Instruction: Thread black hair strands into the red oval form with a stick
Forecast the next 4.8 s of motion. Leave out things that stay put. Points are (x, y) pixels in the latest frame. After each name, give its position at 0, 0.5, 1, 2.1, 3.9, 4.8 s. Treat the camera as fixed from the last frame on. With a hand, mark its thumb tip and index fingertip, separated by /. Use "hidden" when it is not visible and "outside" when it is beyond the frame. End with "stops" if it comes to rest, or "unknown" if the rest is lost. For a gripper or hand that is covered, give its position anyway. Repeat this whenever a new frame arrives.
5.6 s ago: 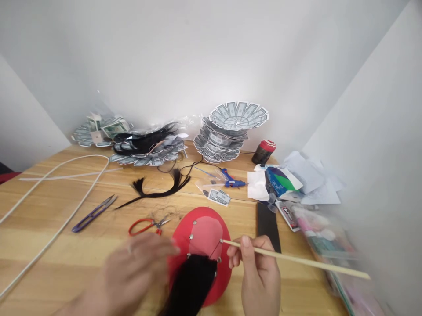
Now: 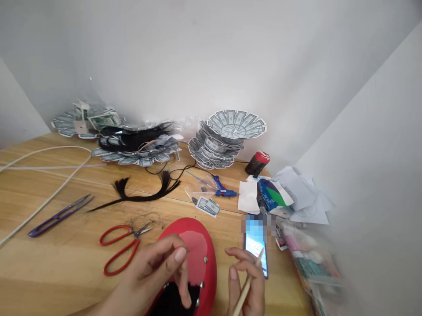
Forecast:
thin wooden stick: (248, 284) (204, 266) (221, 258) (195, 260) (236, 179) (197, 191)
left hand: (188, 248)/(186, 279) (184, 222)/(183, 246) (184, 236)/(176, 257) outside unknown
right hand: (234, 266)/(232, 272) (192, 221)/(188, 231) (206, 219)/(200, 226) (178, 251)/(185, 227) (223, 166)/(228, 171) (170, 161)/(176, 166)

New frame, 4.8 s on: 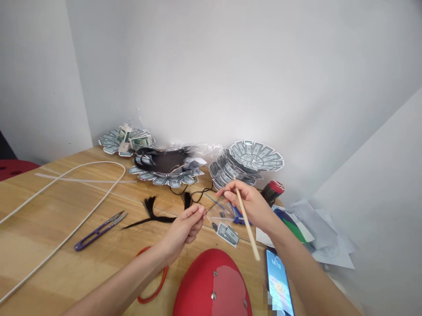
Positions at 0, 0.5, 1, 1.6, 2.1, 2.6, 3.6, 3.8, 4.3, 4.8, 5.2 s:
thin wooden stick: (247, 223) (261, 210) (253, 212) (228, 224) (228, 230) (236, 240) (162, 280) (167, 284) (156, 295) (174, 286) (179, 273)
red-handled scissors: (154, 272) (154, 272) (154, 272) (154, 272) (154, 272) (154, 272) (154, 272) (154, 272) (141, 283) (182, 256) (195, 254)
thin black hair strand: (213, 205) (220, 208) (218, 210) (208, 225) (208, 226) (207, 225) (204, 224) (204, 225) (202, 224) (205, 225) (207, 227)
left hand: (206, 207)/(209, 218) (206, 214)/(206, 217) (206, 210)/(205, 211) (200, 226)/(198, 224) (196, 228)/(193, 224) (193, 224)/(191, 219) (193, 222)/(192, 217) (194, 221)/(192, 216) (192, 216)/(190, 212) (197, 210)/(195, 208) (202, 216)/(199, 214)
right hand: (221, 192)/(224, 197) (239, 193)/(235, 192) (234, 204)/(231, 203) (227, 217)/(227, 215) (225, 221)/(226, 218) (226, 225)/(226, 230) (149, 305)/(153, 287) (161, 305)/(156, 288) outside/(149, 289) (171, 279)/(192, 255) (186, 257)/(194, 263)

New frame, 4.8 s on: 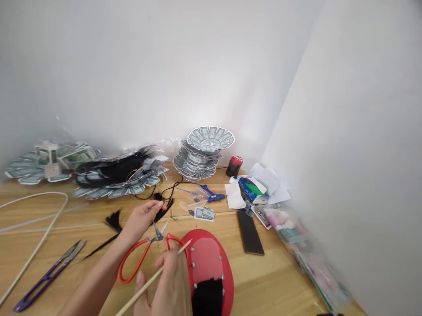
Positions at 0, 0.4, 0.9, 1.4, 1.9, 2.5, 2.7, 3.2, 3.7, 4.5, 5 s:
thin wooden stick: (152, 280) (153, 268) (244, 229) (247, 199) (240, 202) (236, 207) (238, 212) (238, 214) (239, 219) (245, 219) (247, 214)
red-handled scissors: (153, 252) (165, 244) (237, 225) (225, 208) (219, 204) (218, 208) (219, 211) (219, 213) (222, 217) (225, 214) (229, 208)
thin black hair strand: (178, 217) (180, 217) (186, 200) (210, 185) (215, 190) (211, 193) (210, 194) (208, 197) hidden hidden hidden
left hand: (166, 206)/(165, 205) (171, 209)/(169, 209) (186, 192)/(184, 194) (211, 177)/(207, 176) (216, 188)/(210, 189) (225, 198)/(220, 205) (218, 202)/(210, 211) (205, 192)/(207, 196) (205, 187)/(207, 187) (204, 176)/(205, 177) (213, 185)/(214, 193)
right hand: (148, 277)/(163, 247) (158, 252)/(167, 252) (234, 217)/(238, 225) (234, 192)/(226, 209) (230, 191)/(220, 204) (227, 195)/(217, 209) (227, 200)/(218, 212) (225, 203)/(217, 215) (222, 211)/(217, 218) (230, 204)/(219, 219) (235, 196)/(220, 213)

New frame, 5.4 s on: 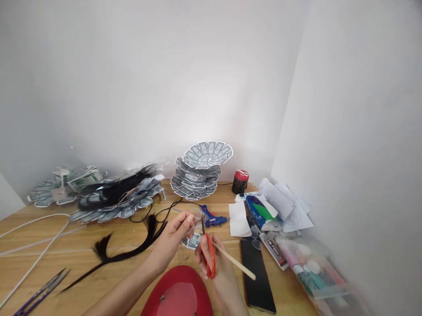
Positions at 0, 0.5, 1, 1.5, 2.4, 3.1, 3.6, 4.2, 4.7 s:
thin wooden stick: (232, 259) (234, 249) (204, 254) (205, 253) (206, 260) (208, 251) (194, 268) (211, 262) hidden
red-handled scissors: (207, 248) (208, 247) (208, 246) (187, 241) (200, 242) (208, 254) (164, 257) stops
left hand: (193, 215)/(197, 221) (190, 216)/(194, 219) (176, 214)/(180, 219) (173, 216)/(177, 221) (145, 211)/(140, 225) (149, 222)/(151, 232) (164, 232)/(168, 245) (157, 227)/(154, 247) (153, 218)/(150, 234)
right hand: (203, 232)/(203, 247) (203, 229)/(205, 248) (206, 240)/(209, 236) (187, 231)/(187, 228) (202, 230)/(204, 224) (213, 246)/(217, 242) (177, 241)/(181, 230) (184, 233)/(189, 245) unknown

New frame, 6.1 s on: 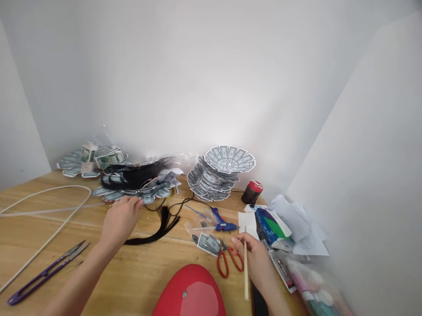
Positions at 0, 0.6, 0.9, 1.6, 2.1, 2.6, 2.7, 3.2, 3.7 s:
thin wooden stick: (246, 263) (195, 267) (194, 267) (198, 279) (244, 268) (220, 267) (207, 268) (219, 271) (214, 279)
thin black hair strand: hidden hidden hidden hidden (199, 250) (198, 248) (197, 248) (197, 246) (192, 242)
left hand: (145, 202)/(143, 198) (189, 225)/(187, 228) (195, 234)/(190, 246) (197, 238)/(189, 251) (196, 249)/(187, 269) (194, 237)/(183, 252) (197, 239)/(186, 255) (195, 238)/(188, 250) (193, 224)/(188, 237)
right hand: (231, 235)/(232, 246) (188, 250)/(182, 253) (192, 244)/(191, 251) (184, 260)/(189, 243) (209, 241)/(209, 258) (208, 238)/(206, 227) (194, 250)/(189, 235) (201, 244)/(202, 255) (194, 243)/(192, 249)

